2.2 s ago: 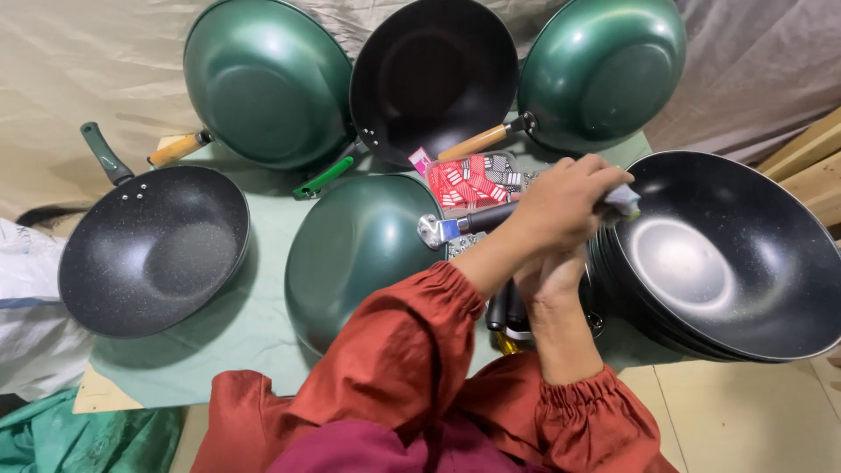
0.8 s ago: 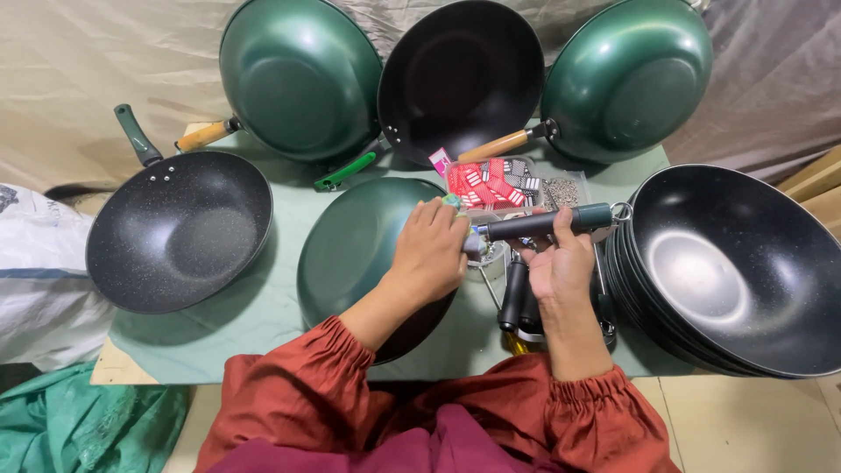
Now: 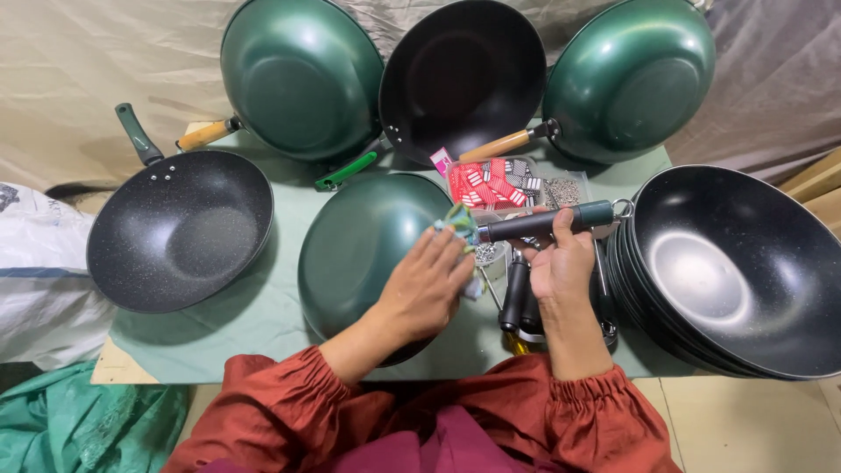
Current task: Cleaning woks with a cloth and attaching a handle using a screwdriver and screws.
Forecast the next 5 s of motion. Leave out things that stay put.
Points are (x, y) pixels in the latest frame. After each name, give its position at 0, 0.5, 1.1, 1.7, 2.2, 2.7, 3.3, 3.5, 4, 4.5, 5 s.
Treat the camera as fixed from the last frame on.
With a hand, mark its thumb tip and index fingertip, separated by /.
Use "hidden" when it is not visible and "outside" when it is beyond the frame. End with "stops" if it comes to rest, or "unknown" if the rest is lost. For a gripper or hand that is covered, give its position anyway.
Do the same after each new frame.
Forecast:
small patterned green cloth: (461, 236) (458, 218) (482, 275) (456, 218) (468, 229) (448, 215) (457, 212) (463, 215) stops
left hand: (457, 288)/(472, 257) (474, 251)/(462, 221) (481, 291)/(484, 261) (457, 219)/(449, 193) (460, 246)/(462, 231) (446, 218)/(463, 195) (463, 228)/(476, 199) (462, 255)/(470, 226) (466, 239)/(472, 220) (464, 226)/(467, 227) (463, 218)/(466, 221)

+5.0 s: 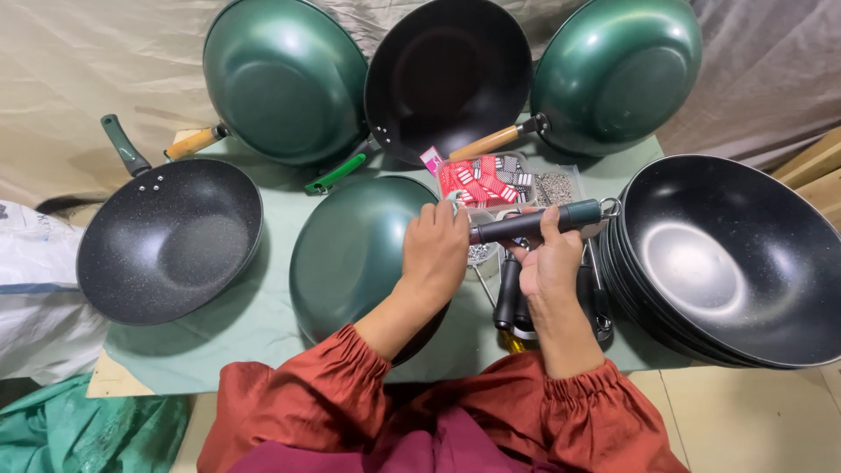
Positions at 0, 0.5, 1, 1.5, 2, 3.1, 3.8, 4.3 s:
small patterned green cloth: (456, 210) (450, 240) (507, 197) (611, 169) (497, 203) (610, 172) (491, 204) (454, 207)
left hand: (455, 219)/(458, 222) (458, 255)/(463, 238) (517, 220)/(518, 198) (604, 219)/(617, 178) (491, 225)/(500, 211) (608, 212)/(616, 187) (490, 223)/(498, 213) (455, 219)/(460, 219)
right hand: (555, 206)/(552, 214) (556, 203)/(551, 212) (606, 214)/(558, 195) (609, 203)/(555, 184) (608, 208)/(550, 196) (601, 204)/(552, 190) (539, 207)/(548, 211) (540, 212)/(549, 207)

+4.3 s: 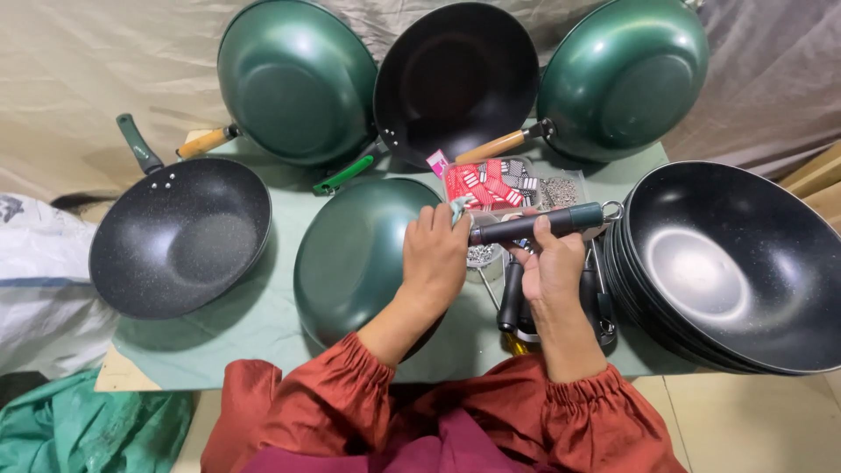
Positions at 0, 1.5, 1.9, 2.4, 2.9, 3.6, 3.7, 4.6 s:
green wok with black and green handle and hanging ring: (377, 269) (375, 270) (376, 268) (377, 271) (377, 272) (368, 277) (358, 279) (330, 275)
small patterned green cloth: (459, 209) (459, 197) (458, 208) (464, 304) (430, 318) stops
left hand: (460, 222)/(464, 222) (454, 213)/(457, 222) (454, 220)/(457, 236) (472, 328)/(470, 338) (460, 299)/(454, 291) (358, 372)/(333, 304) (334, 375)/(314, 307) (236, 353)/(216, 303)
right hand: (543, 216)/(552, 212) (541, 214)/(555, 210) (540, 215)/(554, 212) (540, 212)/(549, 217) (540, 212)/(547, 216) (542, 224)/(575, 211) (522, 230)/(561, 212) (402, 270)/(418, 252)

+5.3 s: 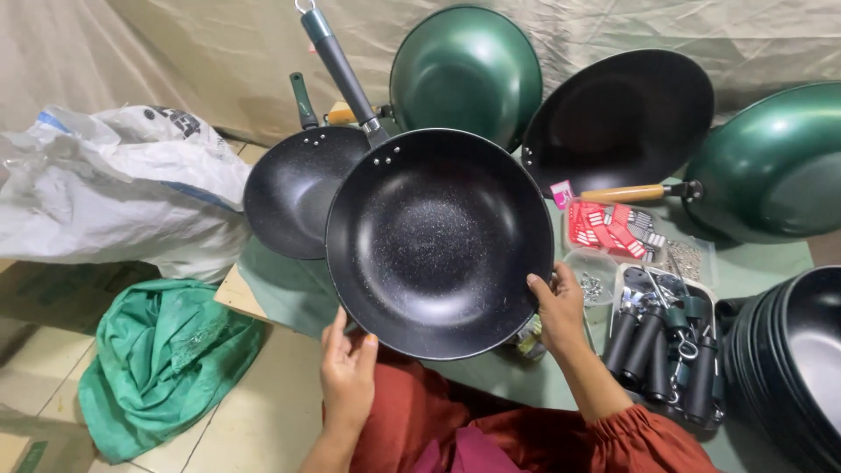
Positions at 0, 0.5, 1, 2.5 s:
green wok with black and green handle and hanging ring: (440, 243) (354, 200) (309, 182) (320, 188)
left hand: (370, 339)/(341, 308) (291, 280)/(262, 265) (283, 248)/(252, 225) (295, 260)/(274, 227)
right hand: (530, 277)/(535, 267) (449, 216)/(453, 216) (388, 189)/(392, 189) (394, 194)/(407, 185)

